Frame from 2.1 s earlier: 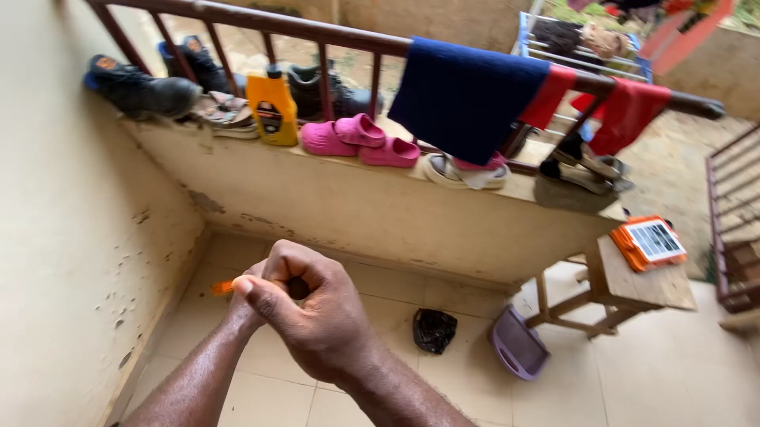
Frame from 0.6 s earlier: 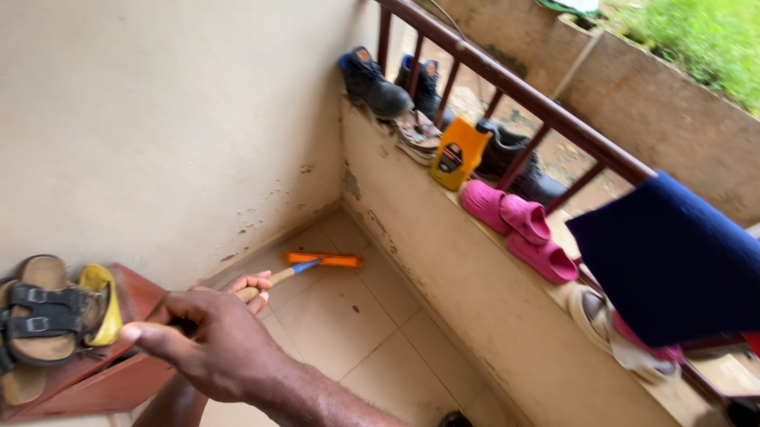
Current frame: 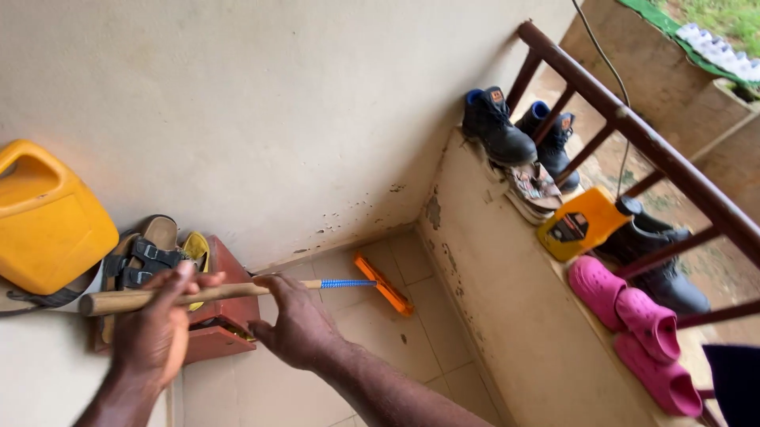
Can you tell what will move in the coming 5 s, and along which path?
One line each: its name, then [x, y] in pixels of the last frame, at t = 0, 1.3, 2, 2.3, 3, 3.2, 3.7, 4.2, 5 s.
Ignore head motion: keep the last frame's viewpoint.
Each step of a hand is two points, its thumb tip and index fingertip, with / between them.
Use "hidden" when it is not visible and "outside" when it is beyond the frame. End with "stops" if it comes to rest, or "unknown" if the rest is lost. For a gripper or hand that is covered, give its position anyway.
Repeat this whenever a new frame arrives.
orange broom with wooden handle: [267, 288] [231, 357] [246, 293] [229, 333] [239, 303] [224, 322] [161, 419] [126, 365] outside
right hand: [254, 324]/[263, 276] [144, 418]/[167, 416] [246, 317]/[258, 320] [196, 381]/[215, 379] [252, 318]/[264, 318] [230, 341]/[244, 341] outside [149, 373]/[153, 368] outside

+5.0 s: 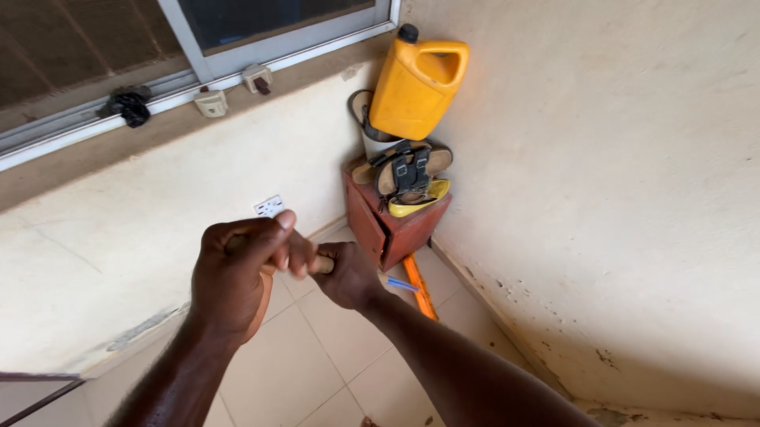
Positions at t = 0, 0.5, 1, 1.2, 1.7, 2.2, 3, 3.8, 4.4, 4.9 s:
orange broom with wooden handle: [356, 273] [330, 310] [331, 311] [257, 321] [303, 312] [432, 268] [453, 253] [465, 268] [454, 263] [401, 295]
left hand: [282, 217]/[273, 263] [235, 250]/[210, 313] [272, 255]/[254, 307] [155, 265]/[138, 321] [211, 273]/[190, 321] [400, 230]/[385, 274] [424, 210]/[419, 254] [451, 211]/[452, 258] [425, 203]/[418, 254] [358, 260]/[354, 313]
right hand: [305, 268]/[314, 265] [274, 301]/[291, 307] [292, 300]/[301, 302] [213, 314]/[227, 317] [268, 298]/[284, 300] [389, 272]/[389, 267] [397, 263]/[403, 263] [404, 260]/[407, 261] [402, 256]/[407, 256] [350, 303]/[364, 304]

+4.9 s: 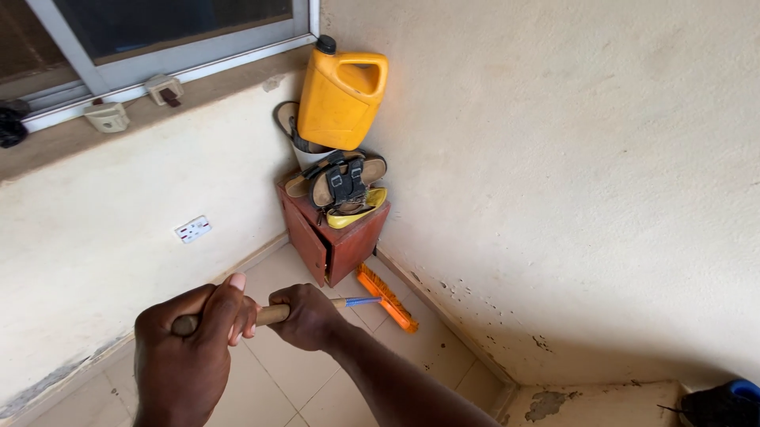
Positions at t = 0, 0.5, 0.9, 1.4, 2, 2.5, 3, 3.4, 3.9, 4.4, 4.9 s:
orange broom with wooden handle: [306, 308] [216, 333] [188, 345] [139, 338] [28, 334] [80, 312] [70, 252] [70, 221] [37, 198] [65, 232] [70, 242]
left hand: [236, 279]/[233, 334] [73, 278]/[61, 349] [47, 298]/[23, 376] outside outside outside outside outside outside outside outside
right hand: [263, 323]/[278, 323] [171, 336]/[191, 341] [148, 347]/[174, 352] [117, 337]/[137, 342] [13, 329]/[36, 335] [53, 318]/[80, 326] [37, 247]/[70, 269] [50, 226]/[69, 236] [6, 194]/[40, 214] [40, 249]/[62, 255] [32, 260]/[51, 260]

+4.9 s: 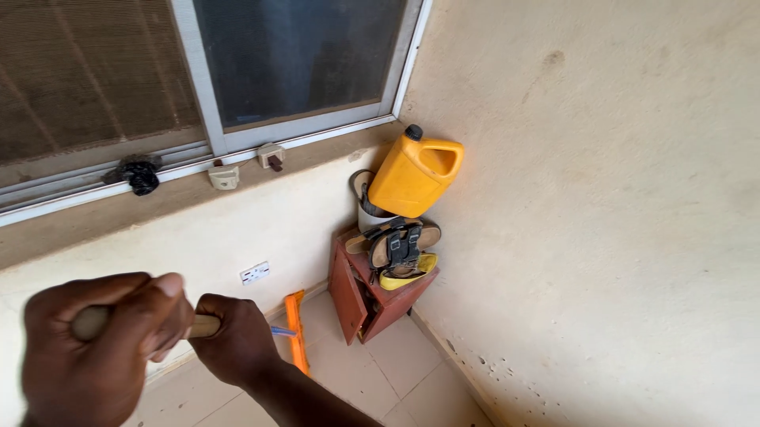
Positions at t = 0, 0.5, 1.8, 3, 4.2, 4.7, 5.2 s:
orange broom with wooden handle: [233, 327] [335, 354] [446, 343] [445, 344] [446, 359] [437, 352] [387, 385]
left hand: [164, 279]/[149, 336] [377, 288]/[360, 314] [435, 340]/[429, 328] [431, 344]/[431, 344] [433, 357]/[428, 358] [421, 349]/[416, 352] [372, 389]/[366, 395]
right hand: [184, 331]/[197, 331] [358, 347]/[349, 298] [550, 291]/[531, 335] [595, 344]/[585, 394] [627, 338]/[617, 386] [580, 335]/[576, 385] [522, 343]/[523, 383]

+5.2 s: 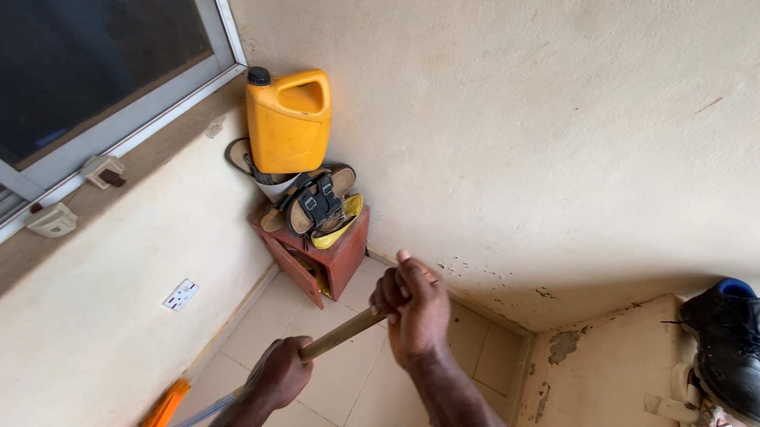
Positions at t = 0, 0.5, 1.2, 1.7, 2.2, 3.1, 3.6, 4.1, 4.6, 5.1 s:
orange broom with wooden handle: [303, 353] [362, 273] [337, 296] [369, 296] [448, 335] [663, 408] outside outside outside outside
left hand: [309, 357]/[305, 365] [369, 273]/[364, 277] [342, 300]/[340, 303] [372, 291]/[368, 296] [435, 307]/[431, 311] [551, 342]/[550, 334] [590, 369]/[585, 356] [526, 339]/[519, 318] [534, 357]/[529, 351] [563, 376]/[557, 372]
right hand: [402, 256]/[412, 293] [510, 204]/[502, 254] [454, 202]/[459, 247] [531, 221]/[527, 270] outside/[757, 397] outside outside outside outside unknown

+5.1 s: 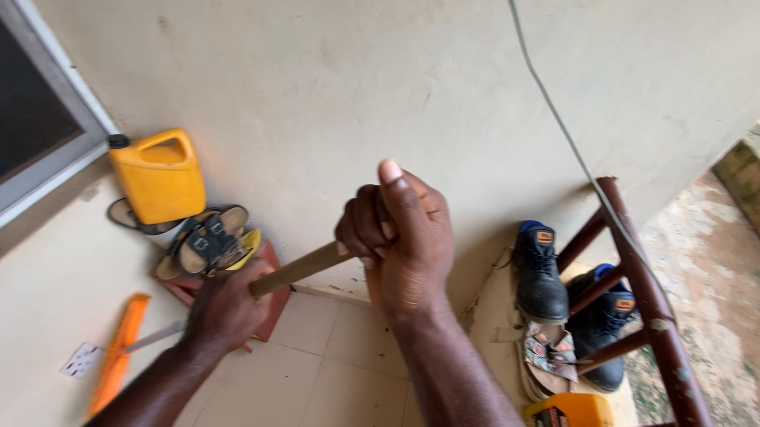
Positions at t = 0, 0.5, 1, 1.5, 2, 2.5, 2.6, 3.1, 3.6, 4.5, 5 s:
orange broom with wooden handle: [254, 288] [173, 311] [76, 293] [75, 306] [57, 341] [30, 373] [23, 374] [55, 327] [61, 352] [101, 299] [156, 304]
left hand: [269, 282]/[266, 280] [215, 310]/[207, 316] [144, 295]/[146, 306] [135, 313]/[141, 320] [115, 346]/[120, 347] [92, 377]/[94, 381] [87, 376]/[89, 379] [121, 333]/[125, 335] [118, 357]/[111, 363] [161, 304]/[158, 306] [194, 316]/[195, 315]
right hand: [393, 165]/[399, 226] [200, 221]/[215, 268] [49, 211]/[63, 256] [43, 217]/[50, 259] [26, 260]/[42, 301] outside outside [13, 243]/[34, 283] [56, 259]/[74, 295] [55, 193]/[72, 231] [172, 242]/[179, 277]

